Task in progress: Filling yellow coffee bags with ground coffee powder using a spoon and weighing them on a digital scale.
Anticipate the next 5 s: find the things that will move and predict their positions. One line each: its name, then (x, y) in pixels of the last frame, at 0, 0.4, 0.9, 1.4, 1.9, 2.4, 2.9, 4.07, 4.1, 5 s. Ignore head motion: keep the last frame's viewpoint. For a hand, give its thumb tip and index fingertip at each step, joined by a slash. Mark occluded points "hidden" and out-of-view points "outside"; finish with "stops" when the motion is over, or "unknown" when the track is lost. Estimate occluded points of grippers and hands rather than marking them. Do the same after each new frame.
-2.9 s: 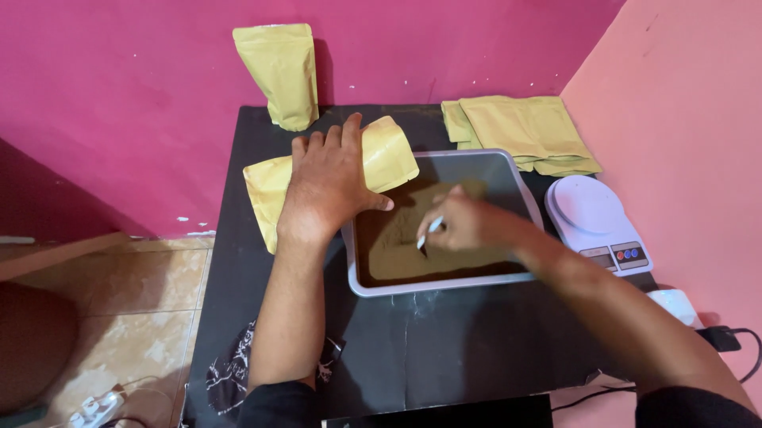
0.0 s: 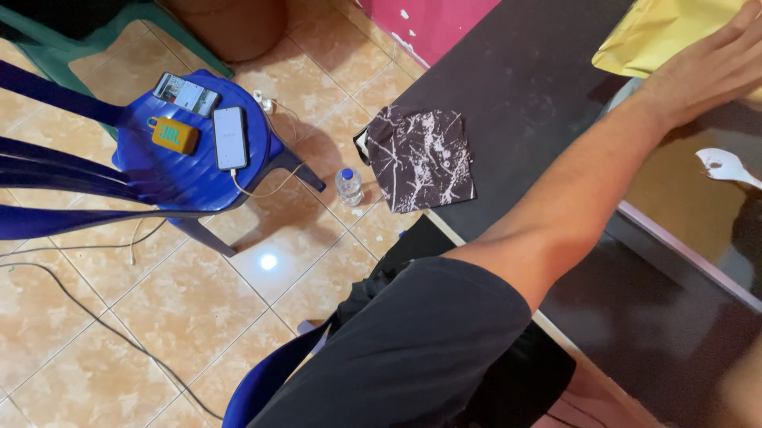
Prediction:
yellow foil-lined coffee bag: (673, 30) (724, 52) outside outside outside (701, 77) (702, 91) (735, 51) (729, 54) outside
white plastic spoon: (738, 171) (728, 190) (716, 187) (700, 236) (731, 208) (744, 199) outside (707, 184) (719, 183) outside
left hand: (737, 48)/outside (759, 111)/outside (761, 96)/outside outside outside (665, 167)/outside (675, 178)/outside (719, 131)/outside (706, 136)/outside outside
right hand: (726, 210)/(729, 228) (754, 202)/(745, 202) (741, 198)/(728, 192) (709, 231)/(680, 235) (737, 212)/(723, 205) outside/(745, 193) outside (719, 181)/(704, 181) (734, 182)/(719, 180) outside

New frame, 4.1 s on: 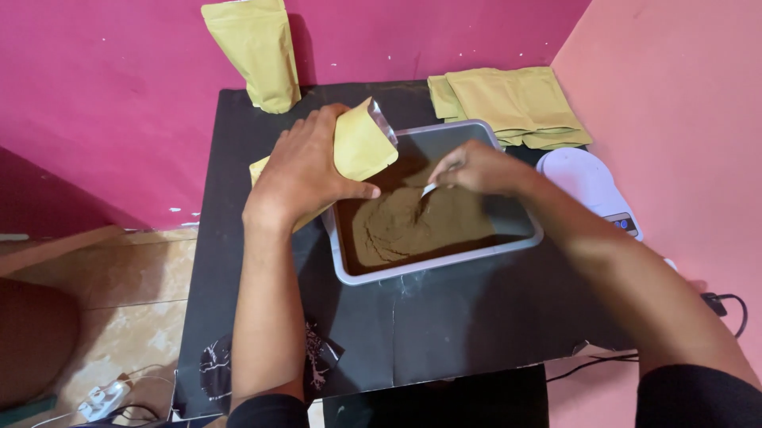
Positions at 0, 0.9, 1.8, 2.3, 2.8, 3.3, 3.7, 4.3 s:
yellow foil-lined coffee bag: (337, 157) (370, 141) (348, 168) (368, 172) (353, 144) (339, 162) (348, 177) (362, 153)
white plastic spoon: (431, 187) (464, 99) (461, 175) (437, 149) (453, 159) (427, 188) (469, 145) (469, 122)
left hand: (377, 202)/(347, 113) (415, 183)/(379, 93) (381, 210)/(372, 130) (401, 217)/(396, 134) (394, 181)/(358, 88) (371, 205)/(357, 123) (385, 216)/(377, 139) (398, 196)/(380, 109)
right hand: (435, 182)/(431, 184) (493, 96)/(484, 97) (467, 168)/(461, 168) (452, 150)/(441, 146) (475, 153)/(463, 153) (435, 182)/(427, 183) (481, 140)/(472, 139) (495, 120)/(487, 111)

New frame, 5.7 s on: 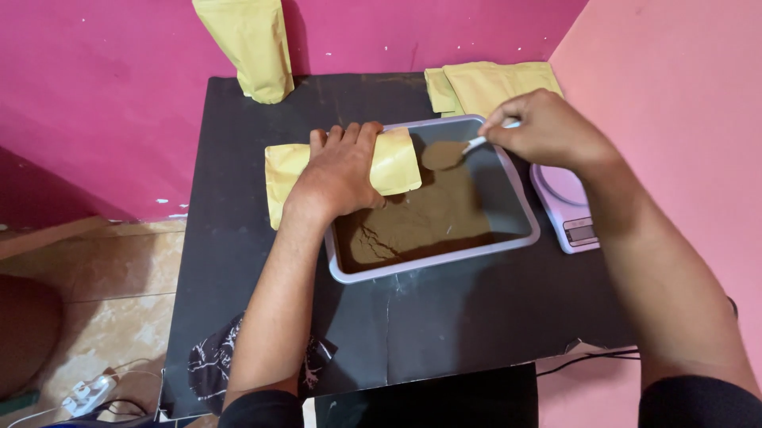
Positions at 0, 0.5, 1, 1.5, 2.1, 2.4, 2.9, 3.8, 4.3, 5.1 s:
yellow foil-lined coffee bag: (345, 172) (357, 154) (352, 158) (350, 165) (348, 165) (347, 166) (348, 165) (384, 130) (382, 121) (360, 150)
white plastic spoon: (473, 144) (498, 95) (418, 214) (477, 149) (473, 114) (434, 207) (461, 173) (497, 75) (503, 100) (446, 172)
left hand: (378, 211)/(378, 130) (394, 194)/(380, 113) (382, 202)/(375, 117) (386, 205)/(378, 125) (383, 205)/(377, 124) (383, 204)/(377, 124) (382, 205)/(378, 125) (423, 168)/(393, 76) (420, 145)/(378, 65) (387, 196)/(379, 98)
right hand: (486, 137)/(479, 132) (522, 98)/(513, 93) (417, 212)/(411, 207) (490, 143)/(487, 137) (495, 119)/(489, 109) (442, 203)/(437, 200) (471, 166)/(466, 163) (548, 67)/(546, 69) (529, 103)/(521, 99) (454, 163)/(453, 163)

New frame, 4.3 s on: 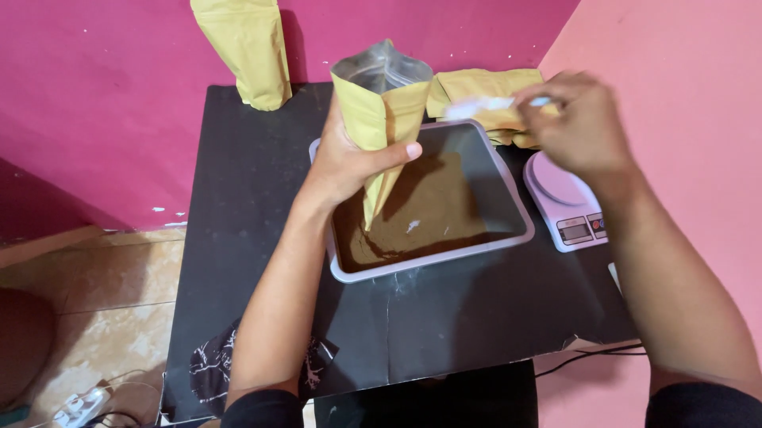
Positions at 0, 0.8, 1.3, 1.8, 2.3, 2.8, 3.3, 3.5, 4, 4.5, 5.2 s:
yellow foil-lined coffee bag: (381, 125) (359, 154) (357, 164) (347, 152) (353, 154) (356, 166) (354, 166) (352, 163) (347, 164) stops
white plastic spoon: (495, 105) (442, 176) (438, 143) (452, 156) (416, 189) (474, 146) (421, 150) (439, 128) (416, 182) (425, 176) (424, 149)
left hand: (417, 147)/(377, 71) (386, 198)/(376, 103) (393, 208)/(383, 119) (372, 189)/(360, 106) (384, 192)/(370, 109) (385, 207)/(385, 128) (387, 207)/(384, 127) (379, 200)/(374, 119) (379, 203)/(373, 126) (377, 205)/(374, 128) (375, 210)/(373, 131)
right hand: (521, 107)/(513, 104) (450, 167)/(449, 167) (452, 143)/(446, 136) (469, 151)/(465, 148) (419, 183)/(420, 181) (486, 140)/(484, 140) (427, 152)/(422, 149) (461, 130)/(457, 125) (422, 184)/(424, 183) (434, 165)/(434, 166) (436, 148)/(429, 142)

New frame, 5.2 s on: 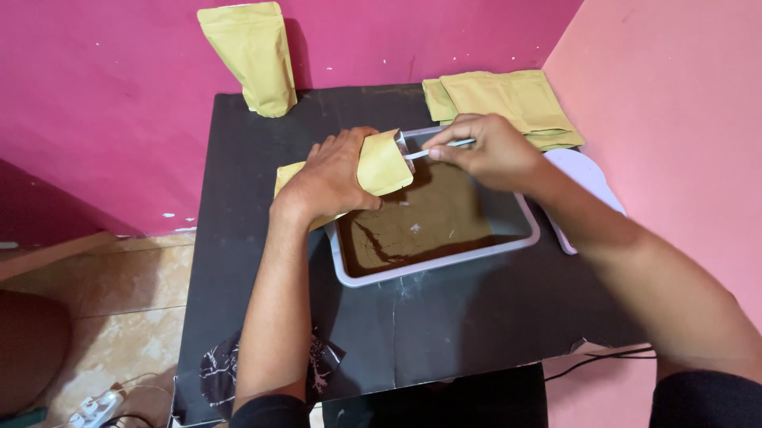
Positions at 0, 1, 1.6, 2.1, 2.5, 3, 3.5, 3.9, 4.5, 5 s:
yellow foil-lined coffee bag: (351, 174) (348, 172) (347, 177) (336, 131) (260, 62) (331, 129) (461, 327) (459, 297) (439, 283) (449, 286)
white plastic spoon: (426, 152) (432, 206) (423, 153) (468, 230) (483, 243) stops
left hand: (378, 214)/(375, 136) (377, 211)/(370, 135) (372, 213)/(376, 138) (365, 154)/(333, 72) (297, 46)/(187, 32) (389, 125)/(284, 80) (486, 350)/(448, 243) (475, 337)/(466, 276) (414, 329)/(414, 302) (428, 345)/(421, 310)
right hand: (438, 152)/(431, 146) (436, 197)/(437, 195) (431, 155)/(425, 150) (495, 229)/(499, 202) (566, 261)/(601, 238) (586, 251)/(605, 226) (494, 339)/(494, 285) (478, 323)/(476, 315) (470, 322)/(472, 317) (480, 317)/(482, 319)

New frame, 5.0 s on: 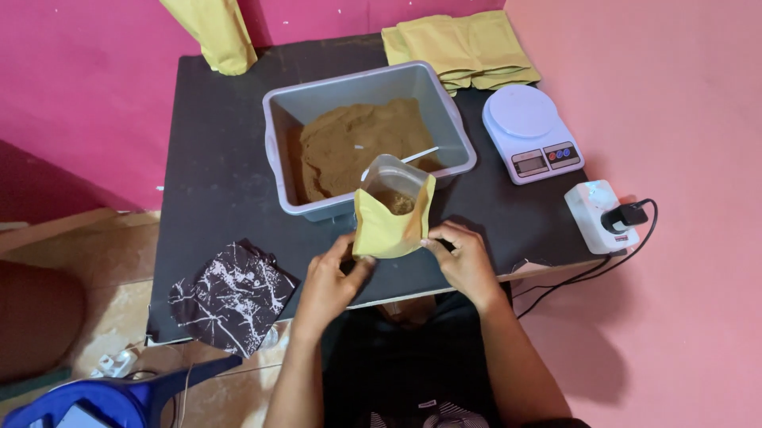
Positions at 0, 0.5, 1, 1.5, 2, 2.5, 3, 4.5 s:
yellow foil-lined coffee bag: (392, 214) (353, 197) (353, 194) (364, 201) (374, 224) (372, 227) (467, 171) (556, 48)
left hand: (371, 266)/(365, 236) (387, 215)/(362, 199) (394, 211)/(358, 189) (408, 243)/(382, 209) (415, 240)/(359, 195) (408, 265)/(345, 215) (499, 222)/(467, 175) (588, 80)/(531, 32)
right hand: (424, 242)/(424, 243) (404, 250)/(408, 222) (406, 241)/(413, 241) (414, 237)/(407, 228) (441, 229)/(454, 203) (528, 181)/(553, 159) (498, 217)/(509, 189) (496, 218)/(505, 190)

